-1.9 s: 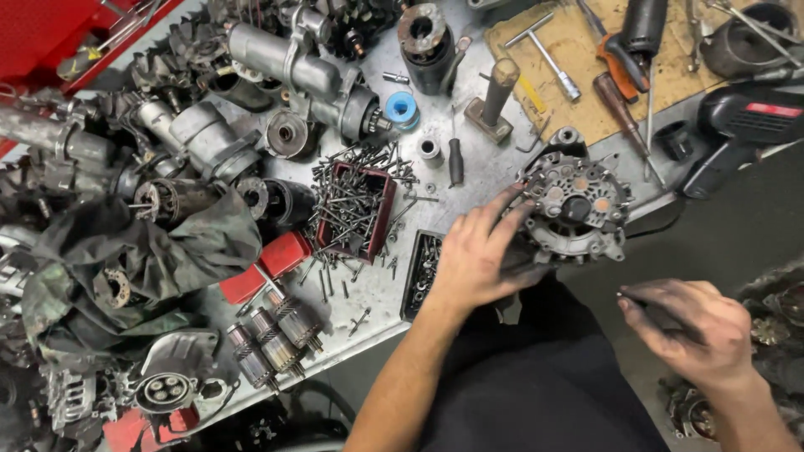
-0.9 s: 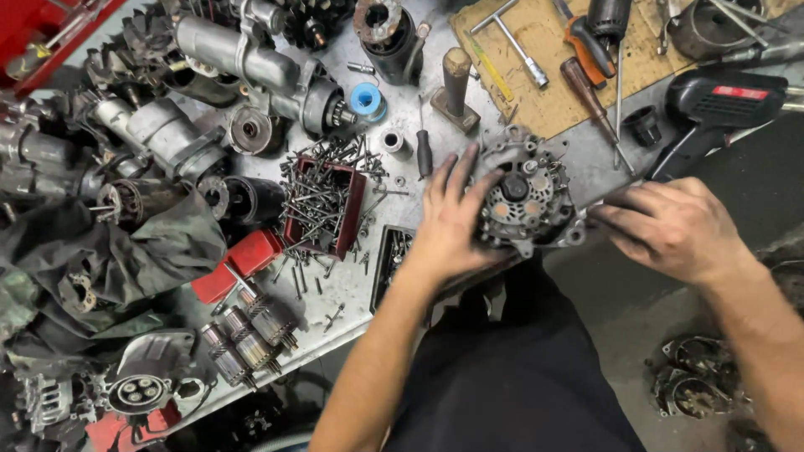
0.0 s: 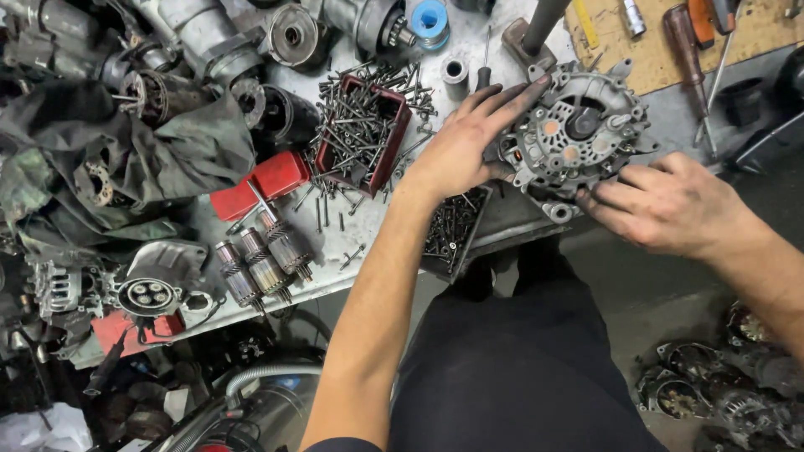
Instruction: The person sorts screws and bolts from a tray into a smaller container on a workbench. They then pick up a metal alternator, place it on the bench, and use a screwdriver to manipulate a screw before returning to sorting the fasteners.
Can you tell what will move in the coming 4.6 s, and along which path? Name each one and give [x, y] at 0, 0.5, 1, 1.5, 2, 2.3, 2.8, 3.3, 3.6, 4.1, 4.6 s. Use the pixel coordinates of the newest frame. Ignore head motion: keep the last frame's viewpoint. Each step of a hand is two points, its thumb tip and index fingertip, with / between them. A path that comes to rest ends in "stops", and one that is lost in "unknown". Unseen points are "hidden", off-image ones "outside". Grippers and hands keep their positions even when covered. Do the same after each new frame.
left hand: [500, 184]/[534, 85] [503, 183]/[537, 98] [489, 211]/[512, 143] [462, 265]/[477, 223] [564, 242]/[527, 152] [558, 238]/[534, 148] [517, 234]/[529, 140] [521, 238]/[531, 144] stops
right hand: [605, 195]/[588, 190] [601, 199]/[600, 188] [595, 195]/[591, 193] [606, 195]/[580, 190] [615, 215]/[600, 212] [611, 210]/[587, 204] [564, 215]/[549, 203] [566, 225]/[562, 201] [564, 219]/[555, 198] [573, 222]/[558, 196] [559, 217]/[567, 195]

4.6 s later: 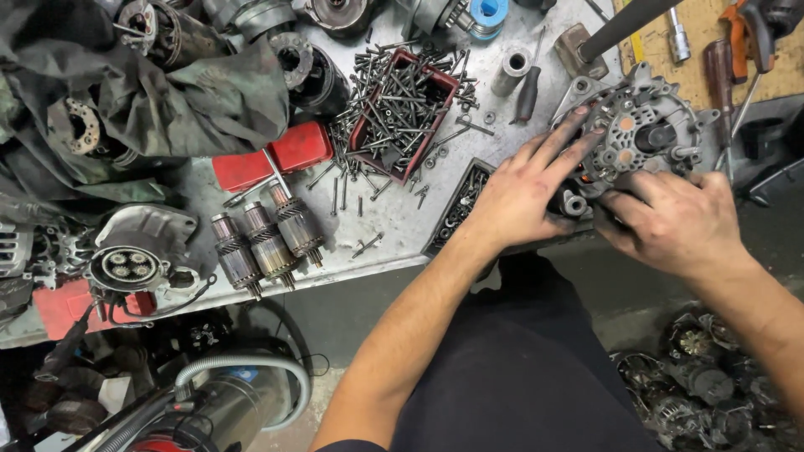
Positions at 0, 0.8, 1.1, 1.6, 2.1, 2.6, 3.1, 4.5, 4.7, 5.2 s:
right hand: [603, 212]/[616, 190] [610, 208]/[620, 188] [611, 208]/[611, 192] [613, 208]/[620, 192] [622, 212]/[610, 194] [605, 198]/[621, 188] [608, 201]/[617, 186] [612, 212]/[622, 191] [612, 209]/[622, 190] [622, 216]/[609, 198]

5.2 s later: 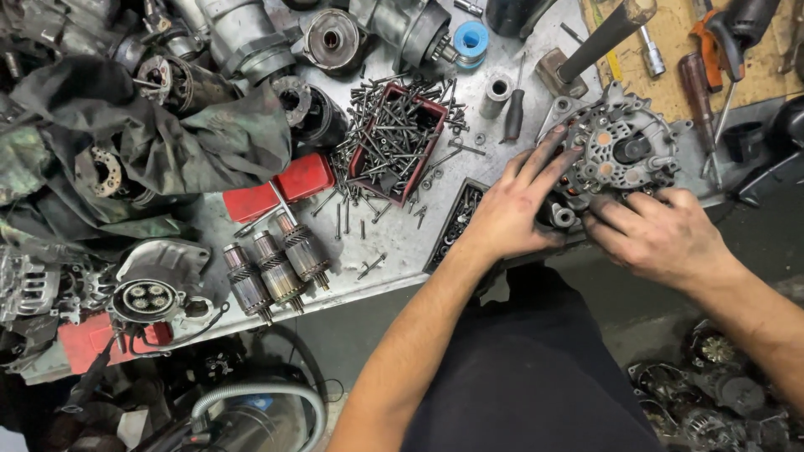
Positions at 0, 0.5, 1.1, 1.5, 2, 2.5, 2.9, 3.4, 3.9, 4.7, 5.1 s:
black tray of fasteners: [457, 221] [457, 221] [457, 221] [457, 221] [457, 221] [457, 221] [457, 221] [479, 259] [468, 233] stops
left hand: [555, 243]/[577, 149] [555, 244]/[576, 152] [552, 244]/[575, 149] [555, 243]/[576, 151] [553, 244]/[576, 153] [552, 245]/[574, 153] [548, 245]/[573, 152] [521, 223]/[574, 140] [553, 221]/[556, 148] [551, 231]/[560, 154] [553, 235]/[555, 155]
right hand: [603, 227]/[589, 210] [604, 230]/[588, 217] [593, 231]/[606, 223] [594, 223]/[602, 221] [599, 228]/[603, 226] [588, 223]/[606, 222] [602, 223]/[600, 219] [621, 255]/[598, 224] [596, 239]/[599, 213] [593, 240]/[594, 222] [588, 235]/[600, 229]

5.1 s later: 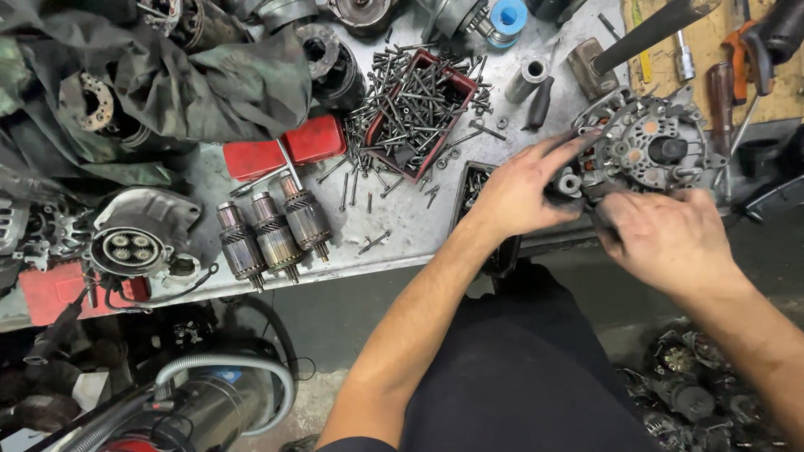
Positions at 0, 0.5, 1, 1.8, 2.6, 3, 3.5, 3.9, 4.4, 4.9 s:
metal alternator: [648, 147] [653, 147] [657, 148] [654, 130] [674, 159] stops
left hand: [571, 218]/[585, 134] [578, 221]/[590, 149] [589, 222]/[598, 148] [607, 214]/[621, 178] [596, 230]/[605, 204] [585, 235]/[589, 211] [590, 248]/[603, 214] [627, 235]/[634, 205] [642, 216]/[639, 213] [629, 222]/[633, 203]
right hand: [609, 218]/[623, 212] [612, 215]/[630, 210] [625, 228]/[627, 217] [716, 197]/[738, 204] [731, 184]/[746, 177] outside outside outside [794, 150]/outside [783, 194]/[800, 207]

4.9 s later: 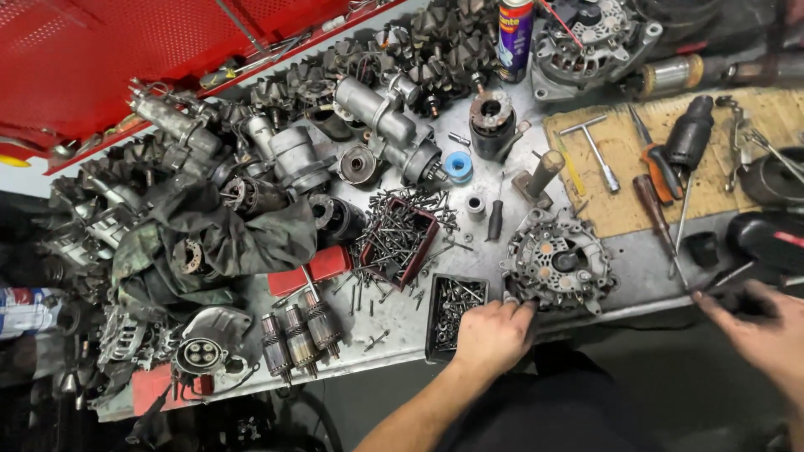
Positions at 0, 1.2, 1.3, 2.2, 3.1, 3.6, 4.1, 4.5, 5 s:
T-handle socket wrench: [598, 154] [598, 154] [598, 154] [598, 154] [598, 152] [623, 321] [597, 371] [637, 367] [631, 358]
left hand: [527, 319]/[528, 304] [474, 351]/[482, 348] [474, 375]/[476, 368] [472, 342]/[477, 322] [481, 350]/[489, 341] [511, 340]/[495, 276] [529, 332]/[504, 266] [551, 328]/[524, 263] [543, 316]/[546, 236]
right hand: [705, 295]/[726, 308] [592, 388]/[600, 379] [589, 387]/[594, 380] [662, 250]/[691, 235] [600, 168]/[622, 174] [641, 368]/[641, 349] [626, 421]/[621, 399] [632, 415]/[643, 401] [637, 404]/[655, 387]

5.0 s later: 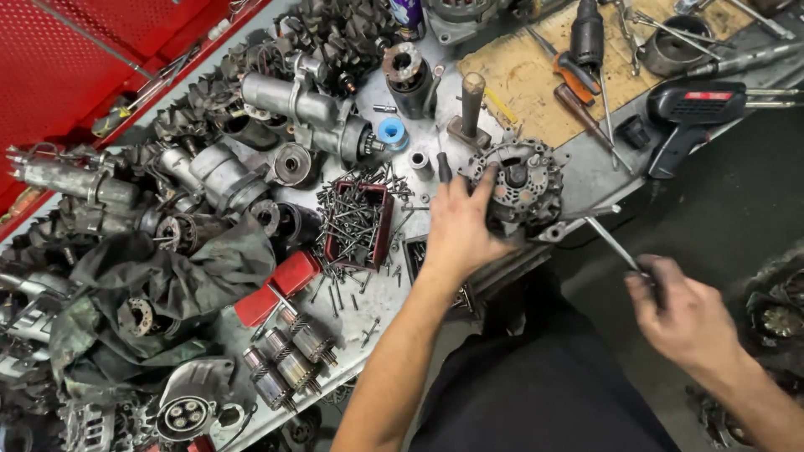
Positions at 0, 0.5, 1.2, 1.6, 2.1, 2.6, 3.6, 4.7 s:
T-handle socket wrench: [613, 245] [598, 237] [593, 239] [597, 239] [594, 241] [592, 242] [615, 230] [578, 188]
left hand: [519, 241]/[489, 164] [517, 240]/[487, 167] [518, 243]/[485, 165] [516, 241]/[485, 164] [515, 240]/[483, 164] [515, 240]/[483, 165] [515, 240]/[486, 165] [548, 270]/[495, 178]
right hand: [636, 285]/[645, 261] [620, 274]/[641, 254] [624, 272]/[638, 265] [625, 272]/[639, 255] [620, 277]/[633, 265] [616, 278]/[628, 267] [634, 266]/[647, 256] [552, 267]/[561, 234]

